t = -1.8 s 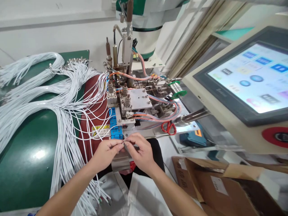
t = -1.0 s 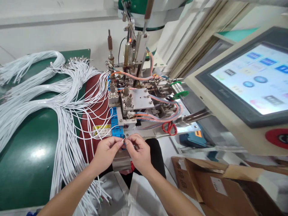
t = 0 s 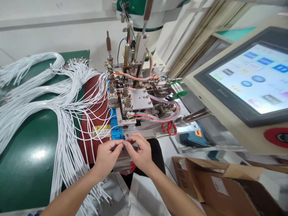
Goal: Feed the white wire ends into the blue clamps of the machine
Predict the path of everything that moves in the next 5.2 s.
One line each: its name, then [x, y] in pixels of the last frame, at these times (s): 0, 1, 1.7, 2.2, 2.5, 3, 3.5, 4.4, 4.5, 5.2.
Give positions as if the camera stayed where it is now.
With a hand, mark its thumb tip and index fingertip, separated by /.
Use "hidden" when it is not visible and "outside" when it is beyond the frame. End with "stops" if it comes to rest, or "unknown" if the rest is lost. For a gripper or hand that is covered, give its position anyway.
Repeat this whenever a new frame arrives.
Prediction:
white wire: [121, 143] [122, 144] [117, 138] [117, 138] [117, 139] [115, 127] stops
white wire: hidden hidden hidden hidden hidden hidden [122, 152] [125, 144] [124, 143] [123, 141]
left hand: [122, 144]/[125, 143] [122, 145]/[126, 146] [112, 139]/[116, 139] [113, 139]/[117, 140] [113, 140]/[117, 141] [109, 149]/[116, 143] [118, 155]/[119, 155] [124, 146]/[128, 146] [123, 146]/[126, 145] [122, 147]/[125, 136]
right hand: [127, 142]/[126, 144] [127, 142]/[127, 145] [126, 137]/[127, 141] [127, 135]/[127, 140] [127, 135]/[127, 141] [137, 131]/[134, 136] [138, 143]/[133, 143] [130, 142]/[129, 142] [128, 141]/[128, 142] [128, 139]/[128, 142]

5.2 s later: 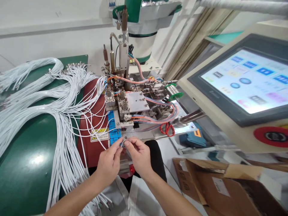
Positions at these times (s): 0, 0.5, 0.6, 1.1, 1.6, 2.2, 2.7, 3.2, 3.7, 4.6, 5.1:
white wire: [121, 144] [121, 144] [121, 145] [122, 147] [120, 144] [120, 144] [120, 144] [117, 143] [116, 141] [115, 140] [113, 130]
left hand: [120, 150]/[123, 139] [121, 147]/[124, 144] [121, 147]/[124, 145] [120, 151]/[126, 151] [119, 146]/[120, 146] [121, 145]/[122, 141] [120, 146]/[122, 145] [114, 146]/[118, 145] [111, 142]/[115, 144] [110, 145]/[115, 142] [91, 177]/[89, 184]
right hand: [126, 142]/[126, 145] [126, 146]/[124, 145] [126, 145]/[124, 146] [127, 149]/[128, 152] [123, 145]/[123, 150] [123, 143]/[125, 145] [126, 140]/[127, 143] [126, 141]/[125, 144] [125, 140]/[125, 144] [130, 132]/[129, 140] [138, 136]/[137, 145]

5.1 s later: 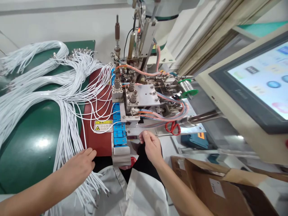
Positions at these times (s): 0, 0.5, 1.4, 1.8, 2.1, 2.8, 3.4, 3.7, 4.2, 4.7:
white wire: hidden [121, 156] [129, 141] [128, 145] [127, 148] [127, 142] [126, 139] [126, 140] [125, 142] [126, 140]
left hand: [92, 165]/[90, 171] [110, 147]/[110, 151] [128, 145]/[131, 139] [129, 145]/[128, 151] [135, 154]/[126, 153] [128, 142]/[129, 145] [127, 141]/[127, 144] [126, 142]/[126, 143] [125, 144]/[126, 147] [126, 142]/[127, 139]
right hand: [144, 131]/[141, 140] [146, 140]/[137, 145] [134, 142]/[132, 145] [132, 144]/[132, 148] [132, 146]/[131, 150] [132, 141]/[132, 144] [130, 139]/[131, 144] [130, 142]/[130, 144] [130, 141]/[131, 147] [131, 139]/[131, 139]

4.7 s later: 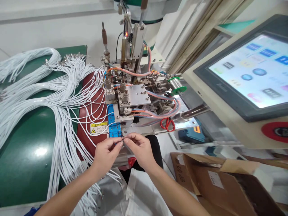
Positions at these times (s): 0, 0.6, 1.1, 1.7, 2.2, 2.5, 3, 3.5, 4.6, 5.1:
red-handled scissors: [167, 124] [167, 124] [167, 124] [167, 124] [166, 123] [167, 126] [140, 159] [132, 153] [176, 129] [173, 125]
white wire: [121, 140] [119, 139] [116, 136] [118, 138] [118, 140] [117, 140] [117, 140] [118, 143] [117, 137] [118, 139]
left hand: [121, 142]/[123, 140] [118, 142]/[120, 138] [110, 137]/[114, 137] [115, 139]/[118, 140] [117, 141]/[120, 142] [116, 142]/[119, 142] [116, 142]/[119, 142] [117, 144]/[120, 143] [115, 141]/[116, 139] [115, 141]/[119, 141]
right hand: [125, 139]/[125, 139] [127, 137]/[126, 140] [124, 134]/[124, 137] [133, 131]/[130, 132] [167, 123]/[172, 122] [169, 126]/[171, 126] [141, 161]/[137, 145] [134, 153]/[126, 142] [174, 127]/[173, 130] [147, 132]/[144, 133]

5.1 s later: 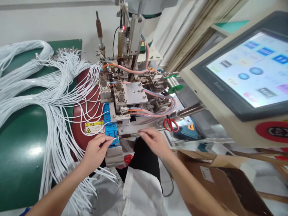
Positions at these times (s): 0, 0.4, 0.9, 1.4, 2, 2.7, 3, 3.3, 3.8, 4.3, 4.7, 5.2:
white wire: [113, 139] [114, 140] [113, 136] [112, 135] [113, 135] [108, 123] stops
white wire: hidden hidden hidden hidden hidden hidden [116, 146] [120, 143] [117, 139] [118, 141] [117, 140] [116, 139]
left hand: [111, 141]/[114, 141] [112, 141]/[116, 141] [107, 138]/[112, 138] [106, 135]/[111, 136] [106, 136]/[110, 136] [98, 169]/[97, 173] [107, 150]/[110, 150] [118, 147]/[123, 142] [118, 142]/[120, 132] [119, 143]/[121, 143] [117, 142]/[119, 141] [116, 141]/[117, 142]
right hand: [143, 132]/[140, 133] [120, 138]/[119, 142] [122, 134]/[121, 138] [121, 132]/[120, 136] [121, 132]/[120, 134] [130, 131]/[130, 132] [132, 137]/[127, 138] [127, 141]/[124, 142] [124, 145]/[116, 141] [123, 139]/[121, 143] [122, 139]/[121, 141] [120, 138]/[119, 141]

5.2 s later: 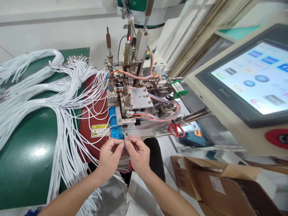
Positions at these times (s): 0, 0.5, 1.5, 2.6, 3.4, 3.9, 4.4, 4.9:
white wire: [122, 142] [122, 143] [122, 143] [118, 140] [118, 138] [118, 138] [114, 126] [114, 126]
white wire: hidden hidden hidden hidden hidden hidden [112, 176] [126, 148]
left hand: [123, 144]/[123, 145] [121, 145]/[124, 145] [121, 144]/[123, 145] [113, 141]/[117, 142] [112, 139]/[117, 140] [112, 140]/[117, 140] [103, 174]/[104, 180] [125, 150]/[128, 142]
right hand: [127, 141]/[126, 144] [128, 142]/[128, 146] [127, 142]/[126, 146] [126, 138]/[127, 141] [126, 135]/[126, 140] [126, 132]/[127, 140] [141, 130]/[139, 140] [133, 144]/[130, 144]

